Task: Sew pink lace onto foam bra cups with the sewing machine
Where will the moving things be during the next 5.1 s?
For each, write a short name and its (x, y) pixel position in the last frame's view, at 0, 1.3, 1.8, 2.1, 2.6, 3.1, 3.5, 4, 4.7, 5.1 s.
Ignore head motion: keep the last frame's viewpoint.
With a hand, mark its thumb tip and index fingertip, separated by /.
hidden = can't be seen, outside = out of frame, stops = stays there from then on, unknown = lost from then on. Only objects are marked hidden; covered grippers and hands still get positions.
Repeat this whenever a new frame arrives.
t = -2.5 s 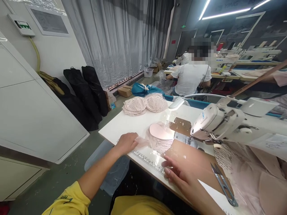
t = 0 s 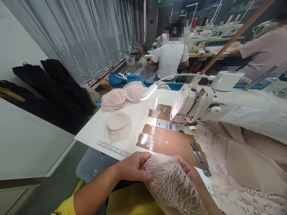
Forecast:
foam bra cup covered with pink lace: (173, 184) (167, 174) (158, 172) (157, 171) (160, 166) (136, 116) (157, 126) (157, 126) (156, 121) (156, 120)
left hand: (152, 179)/(159, 163) (148, 171)/(151, 146) (159, 174)/(158, 166) (160, 165)/(159, 161) (163, 152)/(160, 158) (141, 113)/(138, 119) (167, 141)/(166, 142) (170, 132)/(171, 132) (167, 128)/(170, 125) (162, 127)/(168, 123)
right hand: (168, 173)/(173, 172) (170, 163)/(172, 168) (165, 158)/(166, 165) (165, 156)/(166, 163) (166, 150)/(168, 158) (194, 143)/(191, 147) (179, 138)/(171, 139) (181, 140)/(169, 133) stops

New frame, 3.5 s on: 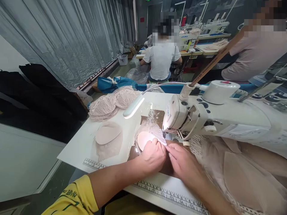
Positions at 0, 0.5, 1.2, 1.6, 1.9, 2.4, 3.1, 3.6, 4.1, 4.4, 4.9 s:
foam bra cup covered with pink lace: (149, 139) (149, 138) (149, 132) (149, 131) (148, 159) (150, 168) (152, 165) (153, 163) (150, 155) (147, 150) (146, 151)
left hand: (160, 154)/(160, 155) (163, 144)/(165, 143) (160, 139)/(163, 134) (155, 138)/(161, 132) (152, 158)/(162, 158) (158, 153)/(153, 148) (161, 156)/(164, 154) (161, 150)/(165, 143) (157, 147)/(164, 140) (156, 151)/(160, 146) (154, 149)/(153, 151)
right hand: (173, 151)/(165, 152) (175, 152)/(163, 143) (175, 150)/(164, 141) (174, 150)/(164, 142) (172, 152)/(163, 147) (168, 156)/(161, 154) (173, 154)/(165, 153) (175, 152)/(166, 144) (173, 151)/(165, 145) (174, 150)/(167, 145) (175, 157)/(166, 152)

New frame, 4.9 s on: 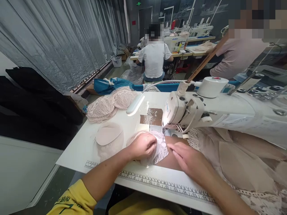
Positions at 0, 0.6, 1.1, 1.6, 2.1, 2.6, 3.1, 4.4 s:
foam bra cup covered with pink lace: (148, 148) (148, 146) (147, 146) (147, 146) (147, 146) (147, 146) (147, 146) (147, 130)
left hand: (155, 145)/(154, 147) (159, 157)/(166, 155) (159, 156)/(166, 154) (159, 154)/(167, 146) (158, 152)/(162, 145) (155, 149)/(156, 148) (154, 146)/(158, 145) (156, 135)/(163, 132)
right hand: (176, 151)/(167, 147) (176, 166)/(165, 159) (177, 160)/(167, 153) (178, 160)/(166, 154) (177, 160)/(166, 152) (177, 160)/(166, 153) (177, 160)/(166, 152) (173, 145)/(163, 139)

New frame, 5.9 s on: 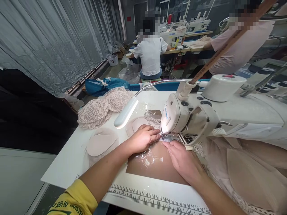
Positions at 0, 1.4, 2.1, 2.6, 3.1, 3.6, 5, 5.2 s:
foam bra cup covered with pink lace: (143, 131) (146, 152) (146, 152) (146, 151) (146, 152) (146, 151) (147, 152) (149, 152)
left hand: (154, 140)/(163, 136) (159, 148)/(163, 140) (159, 149)/(162, 141) (158, 147)/(160, 140) (141, 134)/(140, 135) (144, 137)/(144, 136) (147, 140)/(148, 138) (158, 152)/(159, 151)
right hand: (171, 148)/(162, 142) (173, 147)/(166, 142) (171, 149)/(162, 143) (169, 153)/(163, 150) (163, 168)/(159, 166) (162, 168)/(156, 161) (172, 155)/(163, 152) (172, 155)/(164, 153)

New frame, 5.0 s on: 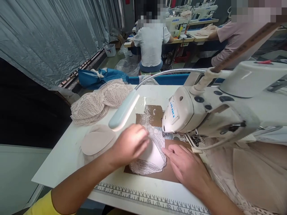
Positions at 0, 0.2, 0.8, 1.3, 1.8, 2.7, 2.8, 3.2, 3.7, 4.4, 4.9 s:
foam bra cup covered with pink lace: (148, 152) (149, 151) (147, 150) (148, 147) (148, 140) (146, 135) (146, 135) (146, 134) stops
left hand: (147, 139)/(149, 137) (159, 151)/(160, 150) (157, 156)/(165, 149) (158, 152)/(165, 142) (160, 148)/(165, 143) (160, 150)/(163, 142) (160, 151)/(163, 144) (161, 148)/(165, 143) (160, 149)/(164, 143) (160, 150)/(158, 149) (159, 145)/(156, 148)
right hand: (173, 155)/(164, 151) (174, 154)/(164, 152) (175, 153)/(164, 145) (173, 148)/(165, 140) (173, 148)/(164, 140) (173, 146)/(165, 139) (173, 148)/(163, 141) (174, 148)/(164, 141) (174, 148)/(164, 140) (174, 152)/(165, 147) (173, 152)/(163, 146)

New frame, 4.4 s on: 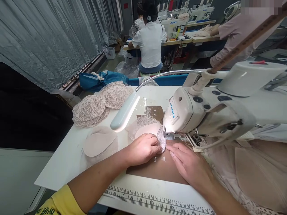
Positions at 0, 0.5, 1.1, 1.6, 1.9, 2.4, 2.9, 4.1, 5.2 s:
foam bra cup covered with pink lace: (147, 134) (146, 133) (146, 133) (146, 132) (146, 133) (145, 133) (144, 132) (144, 129) (133, 123)
left hand: (161, 151)/(160, 150) (161, 146)/(157, 149) (161, 148)/(159, 149) (161, 150)/(162, 147) (160, 151)/(164, 146) (159, 151)/(165, 141) (159, 145)/(158, 148) (160, 147)/(163, 142) (144, 135)/(143, 120)
right hand: (175, 152)/(166, 147) (175, 153)/(164, 147) (176, 155)/(164, 151) (175, 152)/(164, 145) (177, 151)/(165, 144) (175, 146)/(167, 139) (169, 144)/(165, 138) (174, 149)/(164, 141) (169, 150)/(163, 145)

